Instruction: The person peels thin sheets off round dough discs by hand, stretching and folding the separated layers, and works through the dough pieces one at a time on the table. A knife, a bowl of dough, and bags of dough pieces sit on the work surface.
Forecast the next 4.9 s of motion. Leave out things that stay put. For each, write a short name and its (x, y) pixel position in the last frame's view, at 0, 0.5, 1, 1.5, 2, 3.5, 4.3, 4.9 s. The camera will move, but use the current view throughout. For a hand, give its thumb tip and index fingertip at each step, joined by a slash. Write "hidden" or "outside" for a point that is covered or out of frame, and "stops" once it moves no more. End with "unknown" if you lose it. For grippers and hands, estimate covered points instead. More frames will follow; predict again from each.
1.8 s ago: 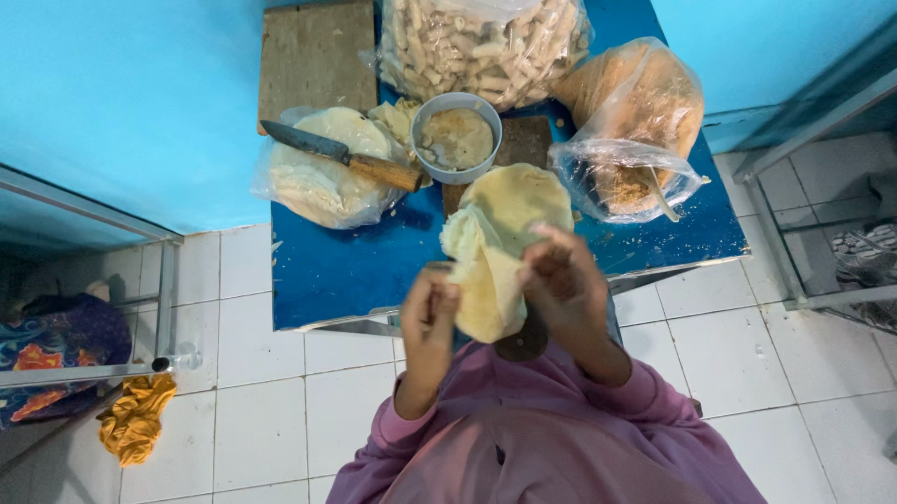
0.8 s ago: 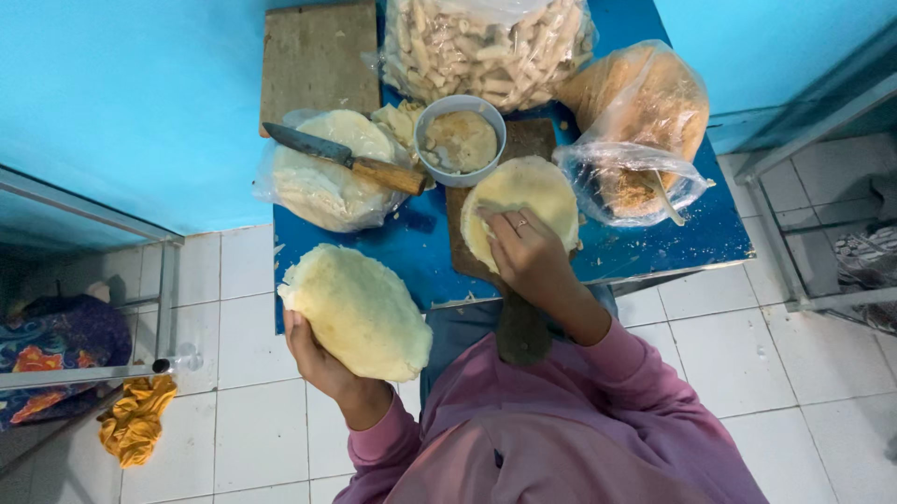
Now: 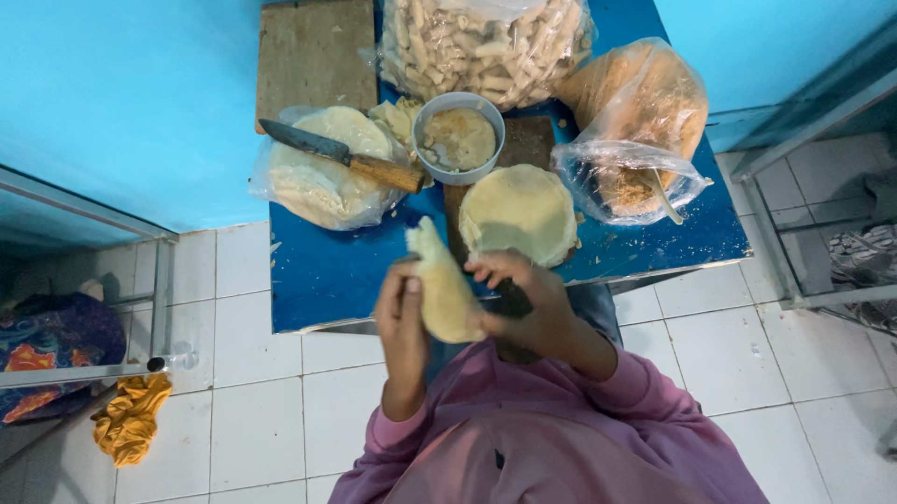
stack of thin round dough sheets: (444, 287) (464, 268) (466, 275) (407, 315) (359, 314) (399, 309) (468, 276) (467, 281)
thin round dough sheet: hidden hidden hidden (562, 265) (530, 213) (515, 217) stops
left hand: (414, 279)/(425, 268) (466, 291)/(462, 267) (470, 290)/(455, 270) (363, 315)/(366, 278) (328, 320)/(325, 292) (382, 306)/(378, 282) (476, 296)/(466, 290) (474, 300)/(465, 299)
right hand: (468, 321)/(482, 256) (481, 319)/(497, 253) (493, 286)/(502, 241) (623, 243)/(636, 196) (499, 232)/(492, 204) (516, 223)/(516, 180) (481, 318)/(513, 249) (494, 296)/(509, 247)

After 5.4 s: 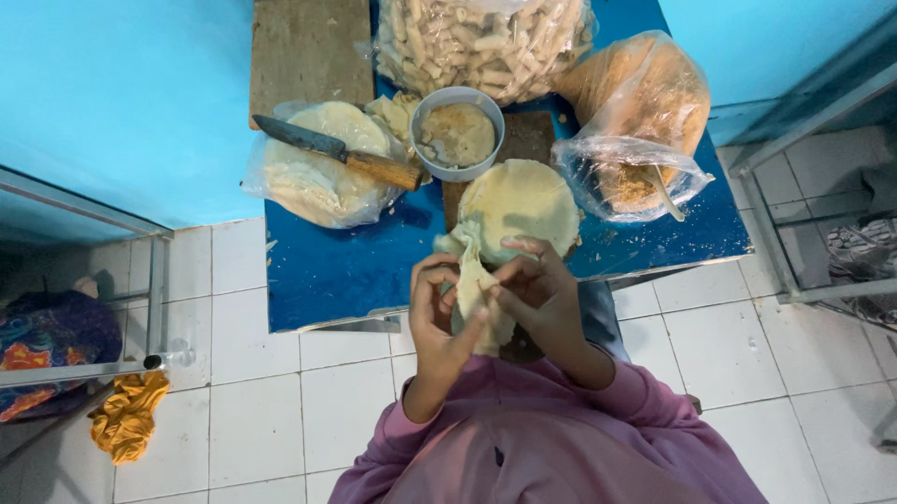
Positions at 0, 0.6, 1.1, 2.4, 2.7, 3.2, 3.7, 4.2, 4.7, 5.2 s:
stack of thin round dough sheets: (476, 287) (415, 309) (351, 313) (376, 311) (470, 282) (476, 279) (459, 279) (419, 303) (398, 269) (391, 263)
thin round dough sheet: hidden (524, 290) (592, 200) (518, 211) stops
thin round dough sheet: hidden hidden hidden hidden hidden hidden (501, 267) (525, 274) (591, 272) (559, 286)
left hand: (480, 307)/(461, 285) (372, 305)/(380, 265) (317, 312)/(327, 267) (350, 307)/(355, 283) (458, 279)/(451, 266) (478, 281)/(472, 262) (457, 295)/(438, 273) (376, 311)/(374, 276) (349, 269)/(362, 237) (510, 328)/(490, 253)
right hand: (494, 291)/(505, 245) (576, 271)/(565, 221) (588, 194)/(597, 176) (548, 250)/(550, 216) (482, 325)/(494, 258) (500, 285)/(506, 237) (516, 269)/(528, 216) (571, 258)/(573, 200) (616, 250)/(630, 186) (557, 282)/(562, 222)

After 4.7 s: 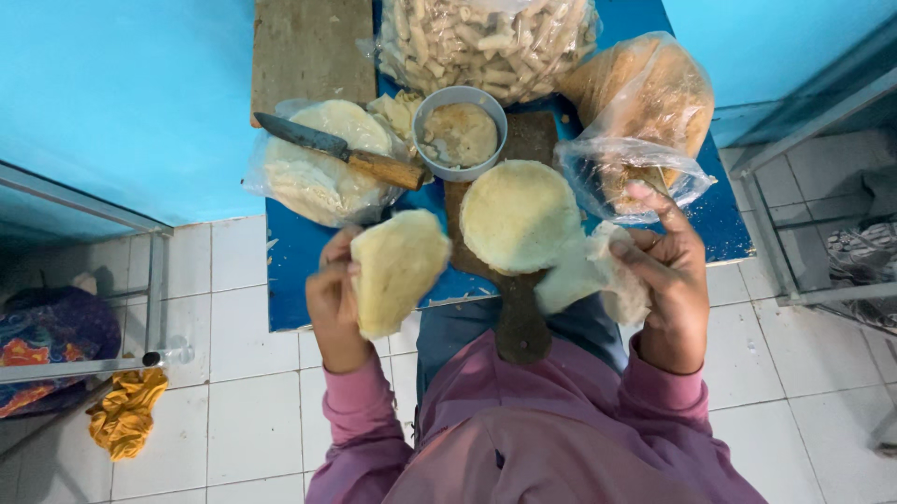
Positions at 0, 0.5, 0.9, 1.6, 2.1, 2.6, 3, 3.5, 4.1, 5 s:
stack of thin round dough sheets: (398, 269) (391, 263) (391, 263) (391, 263) (403, 262) (400, 263) (403, 263) (469, 268) (474, 274) (468, 285)
thin round dough sheet: (591, 273) (560, 287) (549, 296) (516, 213) (510, 214) (516, 214) stops
left hand: (350, 268)/(363, 236) (510, 329)/(491, 254) (518, 275)/(520, 267) (492, 259)/(497, 240) (395, 250)/(384, 237) (379, 257)/(340, 250) (364, 254)/(349, 249) (466, 274)/(468, 255) (493, 298)/(484, 273) (480, 296)/(472, 282)
right hand: (617, 252)/(632, 187) (557, 284)/(564, 223) (580, 264)/(561, 206) (564, 250)/(545, 230) (551, 200)/(559, 162) (571, 195)/(585, 153) (501, 248)/(500, 196) (483, 296)/(503, 238) (501, 290)/(511, 229) (498, 289)/(508, 226)

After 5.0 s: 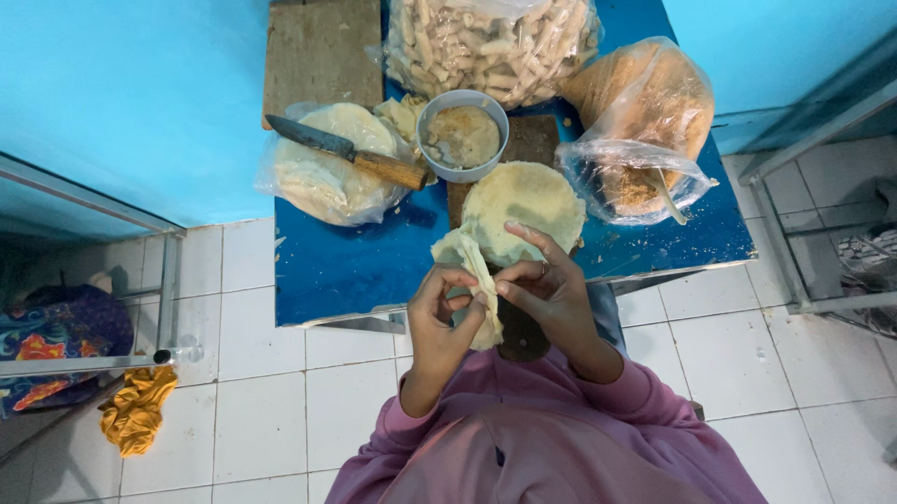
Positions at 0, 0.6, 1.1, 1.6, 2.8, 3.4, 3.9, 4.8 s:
stack of thin round dough sheets: (469, 284) (463, 277) (484, 264) (476, 274) (462, 282) (483, 294) (481, 294) (476, 305)
left hand: (482, 296)/(474, 281) (457, 283)/(448, 274) (510, 313)/(488, 289) (477, 293)/(475, 283) (454, 289)/(448, 293) (472, 295)/(469, 292) (502, 310)/(473, 291) (452, 287)/(449, 281)
right hand: (500, 289)/(511, 227) (475, 336)/(491, 263) (516, 273)/(532, 219) (498, 307)/(519, 233) (507, 279)/(520, 226) (506, 284)/(524, 243) (498, 294)/(525, 260) (512, 267)/(538, 226)

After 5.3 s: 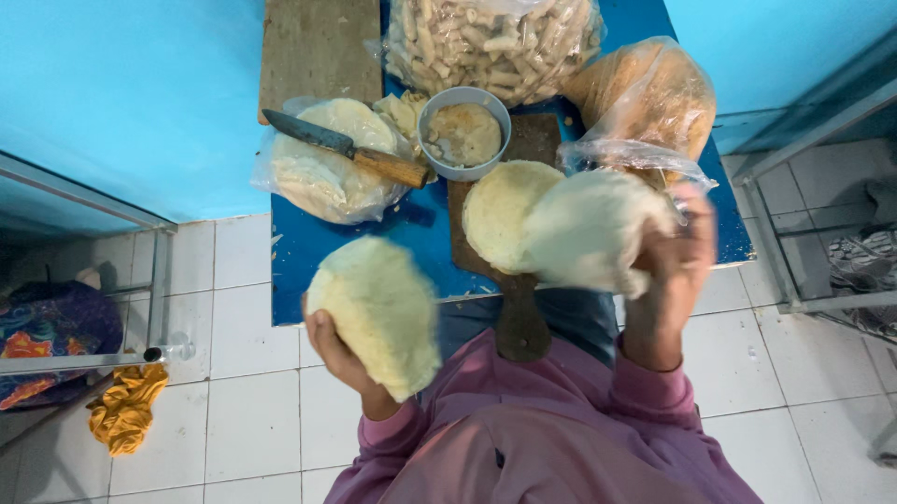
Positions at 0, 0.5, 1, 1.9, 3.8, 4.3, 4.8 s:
stack of thin round dough sheets: (374, 314) (364, 319) (437, 300) (469, 292) (360, 328) (364, 326) (376, 320)
thin round dough sheet: (593, 231) (525, 209) (526, 210) (526, 210) hidden hidden hidden
thin round dough sheet: hidden hidden hidden (493, 250) (550, 182) (525, 210) (515, 216)
left hand: (321, 315)/(329, 279) (316, 314)/(334, 300) (417, 289)/(412, 286) (448, 296)/(440, 292) (320, 339)/(315, 307) (316, 332)/(323, 298) (333, 320)/(346, 283)
right hand: (650, 226)/(676, 192) (500, 240)/(495, 205) (480, 286)/(493, 238) (523, 258)/(531, 213) (544, 215)/(531, 177) (496, 243)/(497, 202) (524, 178)/(517, 140)

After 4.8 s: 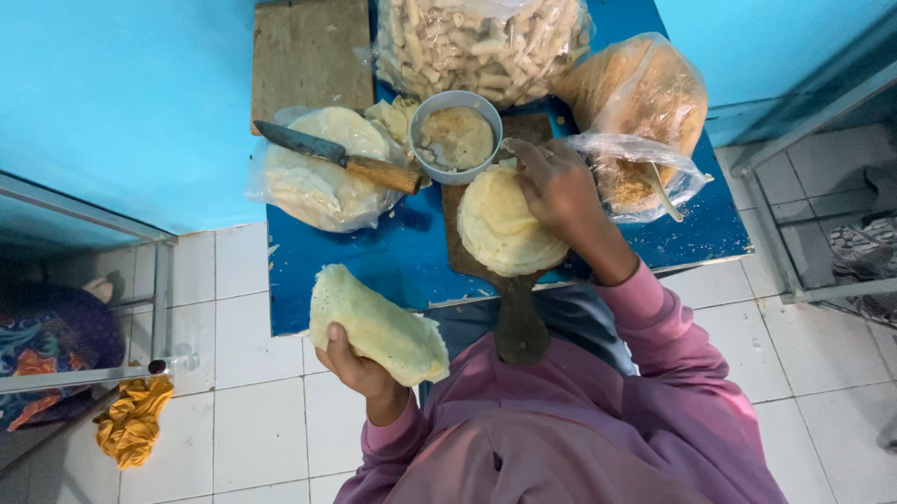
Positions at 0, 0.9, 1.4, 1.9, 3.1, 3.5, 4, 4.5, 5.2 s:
stack of thin round dough sheets: (376, 326) (373, 321) (377, 320) (379, 319) (478, 264) (474, 309) (401, 309) (405, 310) (406, 315)
thin round dough sheet: hidden hidden hidden hidden hidden (513, 268) (591, 161) (519, 215) (511, 218)
left hand: (333, 327)/(345, 290) (329, 322)/(334, 293) (335, 319)/(349, 287) (339, 316)/(351, 286) (513, 291)/(500, 269) (456, 304)/(459, 293) (366, 303)/(372, 293) stops
right hand: (519, 179)/(511, 141) (516, 169)/(499, 136) (509, 196)/(507, 150) (527, 218)/(526, 200) (514, 283)/(542, 218) (551, 261)/(546, 202) (638, 184)/(645, 144) (524, 247)/(524, 206) (528, 189)/(519, 143)

